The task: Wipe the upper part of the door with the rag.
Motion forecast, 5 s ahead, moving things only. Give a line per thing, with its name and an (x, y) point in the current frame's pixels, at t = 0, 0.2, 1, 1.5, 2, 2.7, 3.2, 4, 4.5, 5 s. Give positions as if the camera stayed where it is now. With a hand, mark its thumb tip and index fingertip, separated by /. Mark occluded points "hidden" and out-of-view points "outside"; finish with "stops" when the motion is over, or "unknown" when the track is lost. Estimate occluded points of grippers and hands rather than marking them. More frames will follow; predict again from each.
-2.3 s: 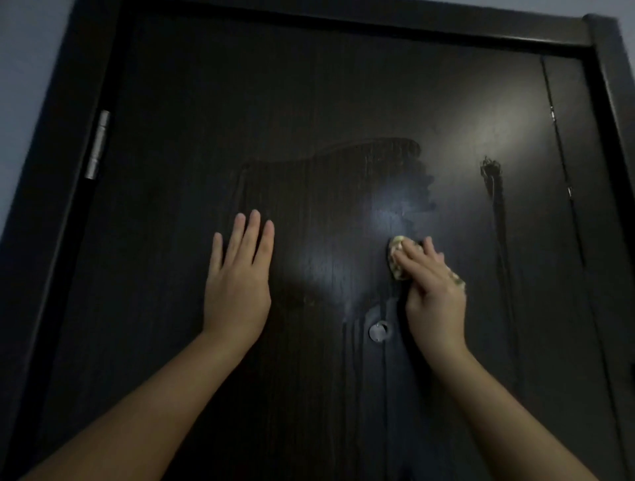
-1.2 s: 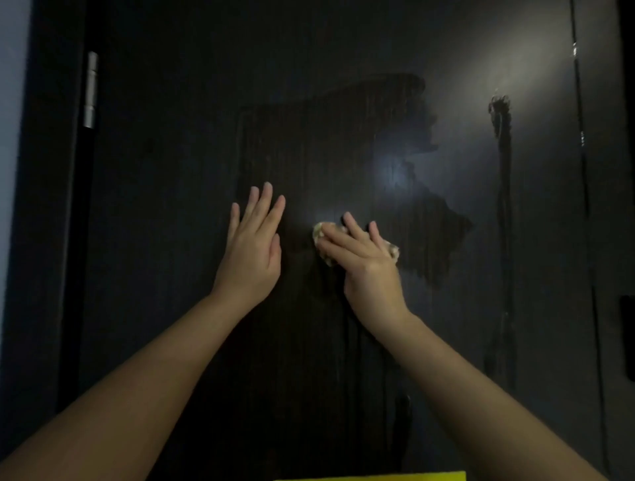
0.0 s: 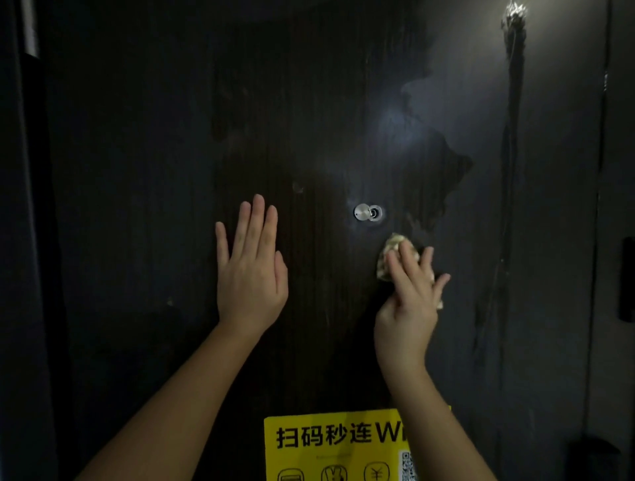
checkered rag: (400, 263) (336, 318) (343, 298) (321, 319) (401, 334) (366, 368) (343, 390) (320, 290) (395, 274) (390, 392)
left hand: (276, 250)/(267, 208) (264, 259)/(255, 211) (251, 292)/(241, 249) (252, 292)/(240, 249) (252, 291)/(240, 249) (275, 342)/(263, 299) (297, 390)/(302, 352) (319, 312)/(323, 290) (392, 295)/(396, 268) (382, 408)/(397, 385)
right hand: (397, 298)/(394, 250) (337, 350)/(312, 307) (341, 325)/(335, 284) (325, 342)/(316, 308) (404, 366)/(403, 330) (379, 403)/(368, 361) (349, 397)/(346, 368) (420, 375)/(429, 326) (449, 368)/(445, 317) (434, 412)/(444, 349)

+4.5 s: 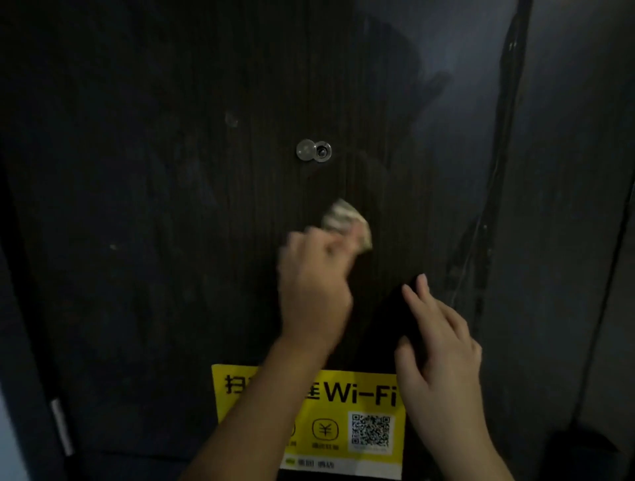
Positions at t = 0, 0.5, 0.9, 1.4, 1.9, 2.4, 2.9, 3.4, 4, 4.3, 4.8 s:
checkered rag: (346, 226) (340, 353) (177, 307) (277, 307) (302, 319) (345, 322) (393, 226) (389, 103) outside outside outside
left hand: (340, 250)/(349, 220) (329, 368)/(349, 347) (192, 328)/(181, 300) (269, 325)/(276, 297) (289, 335)/(306, 308) (323, 333)/(355, 319) (326, 237)/(350, 210) (300, 113)/(290, 60) outside outside outside
right hand: (397, 335)/(398, 278) (378, 379)/(393, 315) (354, 392)/(378, 326) (342, 388)/(378, 326) (349, 395)/(379, 328) (368, 388)/(384, 328) (403, 244)/(383, 214) (380, 141)/(351, 99) outside outside outside

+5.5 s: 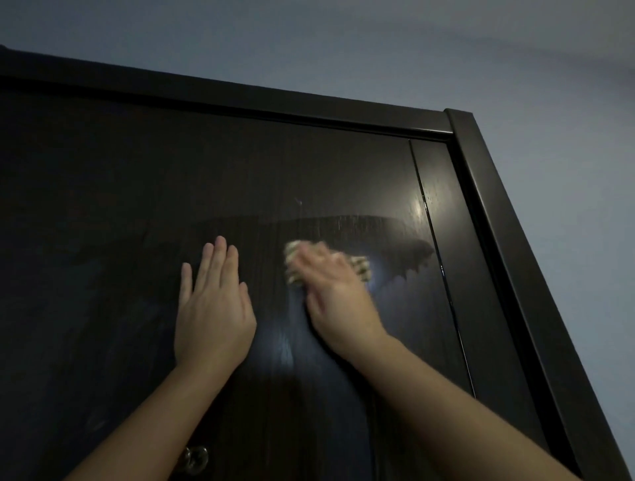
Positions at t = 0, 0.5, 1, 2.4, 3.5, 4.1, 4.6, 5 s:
checkered rag: (324, 264) (371, 276) (322, 302) (408, 294) (384, 412) (425, 293) (421, 412) (336, 413)
left hand: (241, 278)/(228, 240) (244, 280)/(223, 236) (247, 306)/(232, 263) (276, 342)/(265, 298) (261, 395)/(257, 341) (261, 396)/(257, 343) (261, 450)/(261, 385) outside/(245, 415)
right hand: (311, 291)/(293, 259) (369, 295)/(348, 267) (331, 322)/(311, 299) (427, 309)/(404, 290) (404, 426)/(364, 409) (444, 316)/(422, 290) (443, 443)/(413, 409) (350, 431)/(321, 414)

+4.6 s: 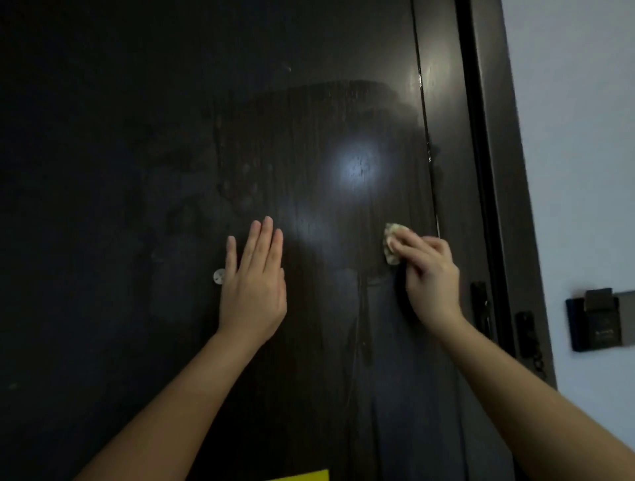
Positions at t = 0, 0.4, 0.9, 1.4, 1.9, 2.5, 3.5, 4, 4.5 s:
checkered rag: (396, 244) (332, 245) (364, 331) (418, 263) (373, 313) (320, 395) (415, 379) (416, 401) (334, 392)
left hand: (279, 268)/(273, 230) (270, 289)/(264, 251) (290, 314)/(282, 274) (291, 313)/(282, 275) (277, 359)/(270, 316) (271, 362)/(271, 321) (292, 382)/(286, 341) (292, 382)/(288, 342) (277, 436)/(272, 387)
right hand: (410, 262)/(391, 243) (342, 255)/(320, 248) (370, 340)/(348, 332) (435, 274)/(418, 269) (391, 330)/(374, 319) (331, 403)/(315, 398) (432, 393)/(419, 385) (433, 421)/(415, 405) (352, 416)/(334, 393)

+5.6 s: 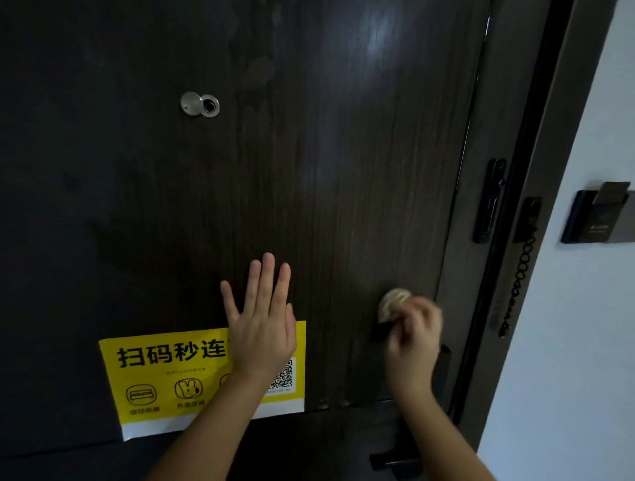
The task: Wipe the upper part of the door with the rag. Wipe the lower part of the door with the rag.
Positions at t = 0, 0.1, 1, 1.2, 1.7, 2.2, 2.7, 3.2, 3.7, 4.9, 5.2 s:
checkered rag: (394, 304) (394, 327) (328, 351) (395, 318) (402, 335) (332, 387) (355, 402) (385, 373) (307, 417) (215, 370) (263, 404)
left hand: (287, 303)/(278, 262) (286, 303)/(277, 261) (289, 338)/(285, 294) (289, 336)/(285, 292) (290, 337)/(285, 293) (285, 388)/(288, 344) (276, 401)/(287, 342) (285, 402)/(288, 344) (278, 405)/(289, 349) (153, 431)/(145, 374) (198, 436)/(208, 372)
right hand: (401, 325)/(394, 308) (402, 343)/(394, 328) (340, 367)/(328, 349) (394, 338)/(391, 322) (405, 339)/(404, 325) (338, 401)/(330, 384) (361, 417)/(351, 400) (392, 381)/(389, 368) (316, 426)/(311, 419) (216, 384)/(214, 368) (263, 418)/(263, 401)

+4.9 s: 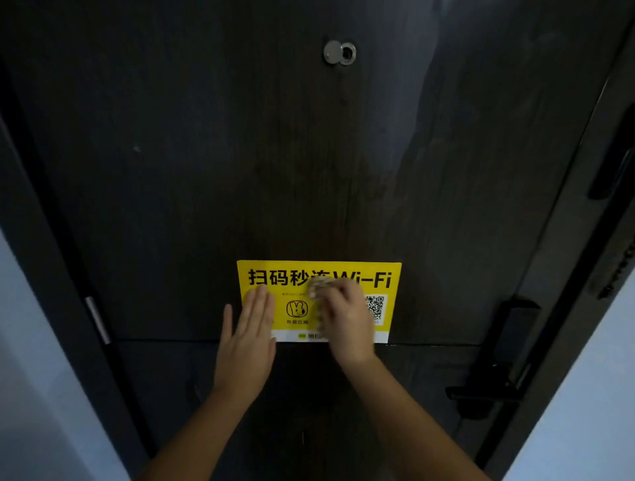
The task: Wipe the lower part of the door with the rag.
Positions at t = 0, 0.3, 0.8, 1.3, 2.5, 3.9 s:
checkered rag: (320, 297) (354, 331) (461, 339) (390, 364) (385, 414) (447, 372)
left hand: (271, 337)/(267, 293) (303, 347)/(312, 298) (341, 364)/(370, 325) (340, 389)/(355, 343) (349, 427)/(352, 405) (353, 421)/(352, 395)
right hand: (322, 307)/(320, 294) (354, 342)/(355, 328) (463, 347)/(464, 344) (395, 372)/(391, 363) (388, 424)/(385, 416) (427, 382)/(439, 357)

